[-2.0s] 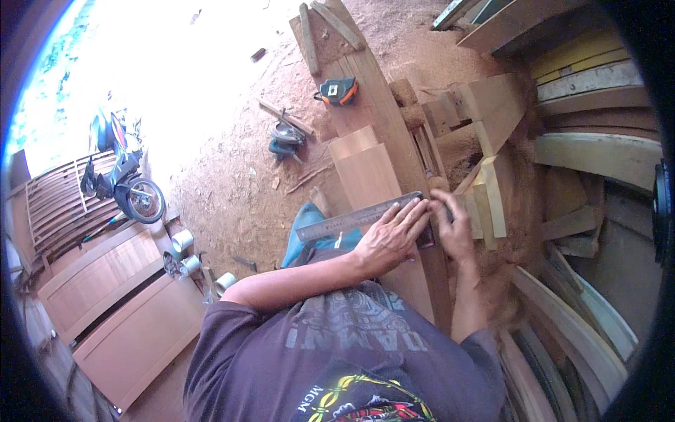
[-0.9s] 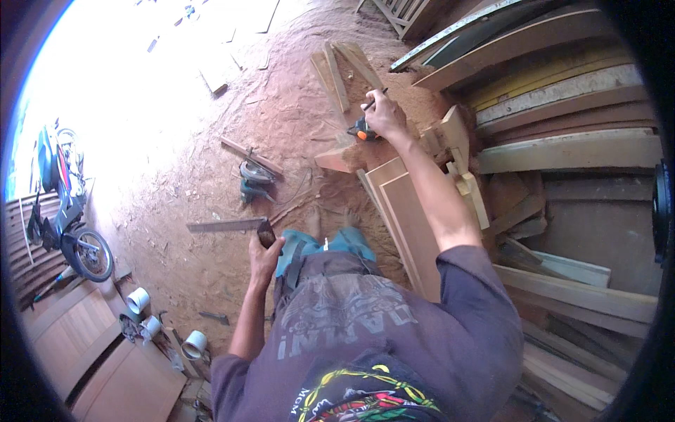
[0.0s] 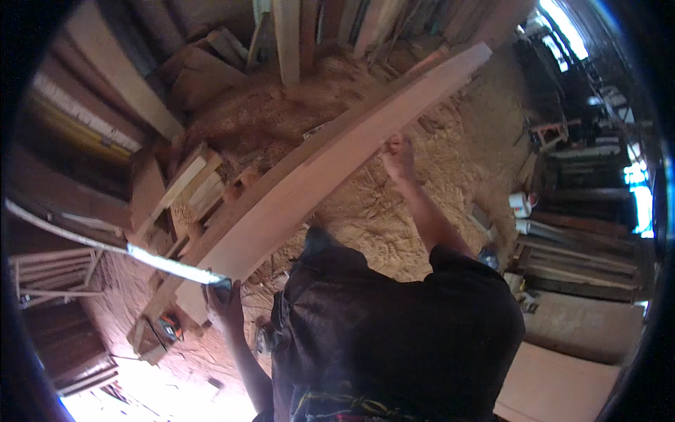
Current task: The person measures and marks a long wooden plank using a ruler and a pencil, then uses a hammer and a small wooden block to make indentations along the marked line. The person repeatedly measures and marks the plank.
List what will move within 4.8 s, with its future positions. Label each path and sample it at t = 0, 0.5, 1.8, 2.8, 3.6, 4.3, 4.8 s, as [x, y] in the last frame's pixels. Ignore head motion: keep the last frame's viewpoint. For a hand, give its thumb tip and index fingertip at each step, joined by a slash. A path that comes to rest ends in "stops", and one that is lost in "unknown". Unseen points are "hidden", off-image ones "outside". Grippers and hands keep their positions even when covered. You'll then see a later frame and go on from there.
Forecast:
metal try square with dark handle: [185, 271] [203, 233] [219, 296] [270, 156] [282, 157] [356, 141] [331, 229]
long pale wooden plank: [327, 169] [357, 156] [322, 173] [383, 132] [365, 142] [320, 169] [320, 169]
left hand: [236, 286]/[210, 278] [243, 271]/[226, 255] [275, 269]/[251, 283] [316, 184]/[289, 172] [341, 183]/[317, 177] [397, 182]/[385, 175] [363, 273]/[355, 267]
right hand: [378, 142]/[391, 131] [374, 130]/[386, 110] [396, 127]/[391, 97] [430, 98]/[410, 87] [436, 99]/[426, 91] [387, 141]/[364, 150] [283, 188]/[274, 186]

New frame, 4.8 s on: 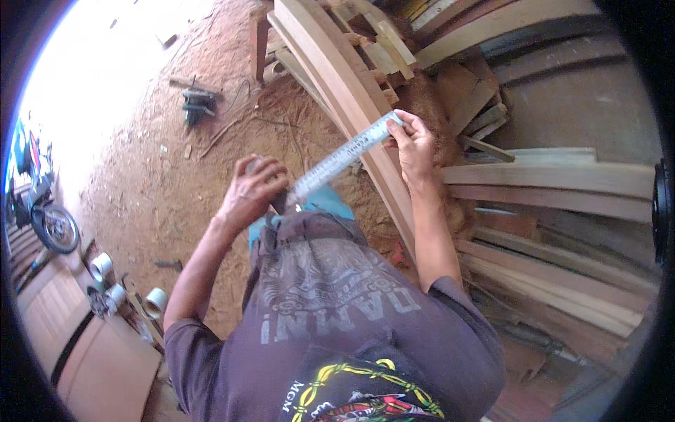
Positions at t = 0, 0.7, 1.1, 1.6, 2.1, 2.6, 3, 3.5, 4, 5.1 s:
metal try square with dark handle: [337, 161] [307, 148] [306, 150] [293, 130] [328, 61] [318, 25] hidden hidden hidden hidden
left hand: [273, 193]/[283, 183] [245, 181]/[251, 170] [244, 187]/[250, 175] [281, 180]/[281, 172] [243, 116]/[250, 113] [242, 248]/[244, 250] [237, 229]/[241, 233] [248, 226]/[234, 220] [275, 238]/[253, 232] [237, 251]/[233, 260]
right hand: [392, 119]/[392, 114] [364, 113]/[362, 107] [362, 116]/[359, 110] [374, 103]/[380, 80] [362, 84]/[365, 95] [314, 31]/[322, 39] [347, 17]/[353, 14] [273, 211]/[277, 209] [332, 199]/[333, 202] [370, 156]/[379, 154]

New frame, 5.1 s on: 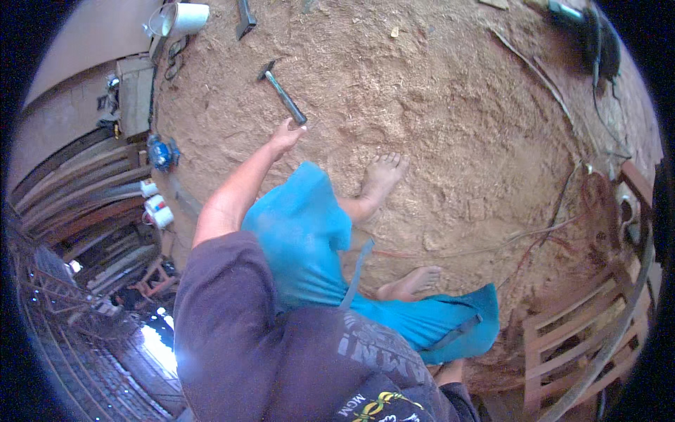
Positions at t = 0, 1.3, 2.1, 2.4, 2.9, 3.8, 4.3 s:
left hand: [307, 127]/[291, 118] outside unknown

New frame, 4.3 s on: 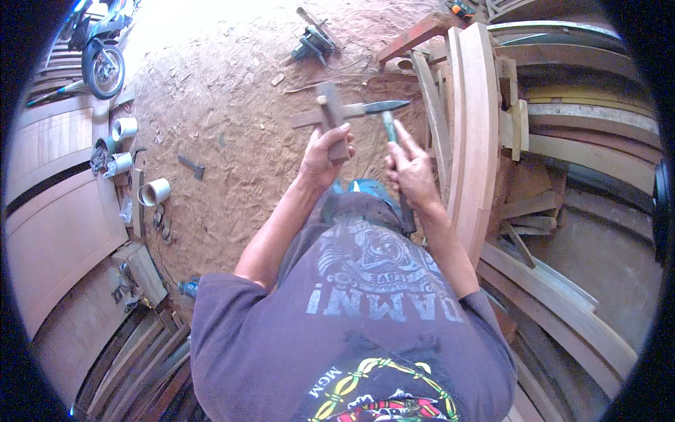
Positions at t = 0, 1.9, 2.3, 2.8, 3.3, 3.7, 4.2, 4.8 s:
hammer with green and black handle: [394, 146] [371, 150] [370, 147] [404, 150] [359, 153] [371, 152] [386, 123] [402, 154]
wooden marking gauge block: [332, 118] [313, 131] [313, 127] [293, 118] [297, 111] [290, 108] [315, 121] [320, 123]
left hand: [340, 126]/[338, 122] [326, 137]/[321, 131] [325, 132]/[321, 127] [289, 129]/[304, 107] [288, 124]/[307, 98] [291, 121]/[301, 106] [325, 130]/[320, 120] [319, 135]/[323, 121]
right hand: [398, 143]/[404, 121] [366, 152]/[366, 130] [365, 147]/[367, 125] [405, 135]/[404, 124] [361, 151]/[348, 133] [367, 150]/[361, 127] [385, 143]/[390, 110] [397, 158]/[402, 130]

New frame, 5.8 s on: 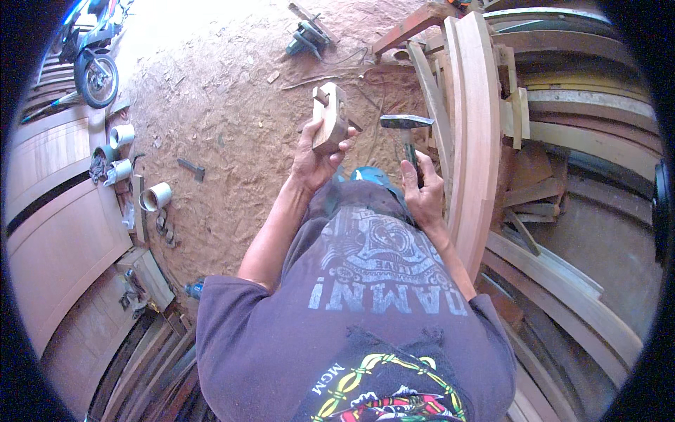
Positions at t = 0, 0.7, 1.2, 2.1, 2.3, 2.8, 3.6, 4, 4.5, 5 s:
hammer with green and black handle: [411, 158] [416, 134] [395, 118] [421, 127] [505, 157] [480, 155] [549, 176] stops
wooden marking gauge block: [331, 118] [356, 117] [349, 121] [325, 120] [317, 111] [351, 107] [542, 198] [494, 160] [491, 157] [501, 154]
left hand: [315, 117]/[341, 117] [359, 134]/[357, 124] [356, 132]/[370, 136] [335, 126]/[337, 131] [326, 117]/[326, 119] [360, 117]/[355, 119] [514, 206]/[488, 205] [471, 206]/[455, 190] [469, 206]/[454, 188] [467, 200]/[451, 188]
right hand: [403, 163]/[409, 150] [400, 134]/[404, 133] [392, 120]/[392, 109] [413, 136]/[422, 111] [493, 159]/[500, 143] [469, 164]/[477, 155] [548, 203]/[543, 179] [481, 170]/[501, 151] [478, 163]/[497, 146] [500, 150]/[511, 141]

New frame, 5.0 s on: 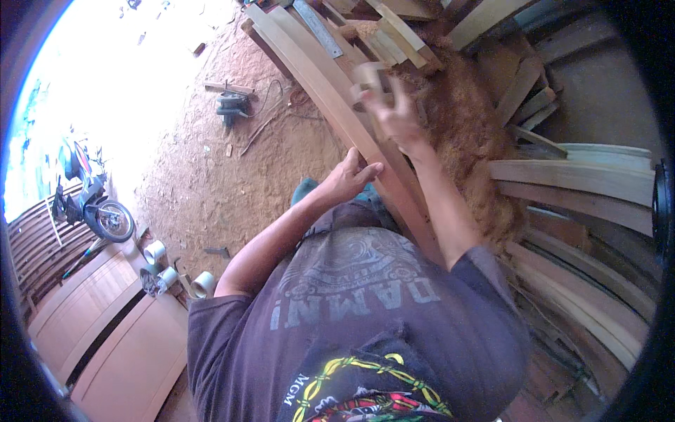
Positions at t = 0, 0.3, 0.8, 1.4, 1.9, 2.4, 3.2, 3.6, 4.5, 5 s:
hammer with green and black handle: [345, 85] [345, 85] [345, 85] [386, 112] [391, 114] [353, 124] [318, 139] [323, 137] [320, 121] [333, 114]
wooden marking gauge block: [374, 93] [430, 114] [314, 162] [264, 150] [276, 144] [272, 144] [267, 144] [271, 143] [255, 139] [256, 143]
left hand: [380, 163]/[367, 160] [378, 163]/[366, 160] [319, 192]/[339, 129] [282, 159]/[293, 156] [286, 146]/[302, 146] [273, 142]/[288, 142] [274, 146]/[284, 145] [279, 147]/[288, 146] [239, 146]/[278, 124] [233, 152]/[259, 131]
right hand: [363, 92]/[380, 69] [425, 110]/[437, 92] [344, 141]/[321, 133] [399, 148]/[407, 130] [392, 128]/[397, 132] [372, 148]/[371, 121] [346, 156]/[342, 128] [349, 156]/[348, 127] [353, 150]/[353, 116] [356, 156]/[357, 122]

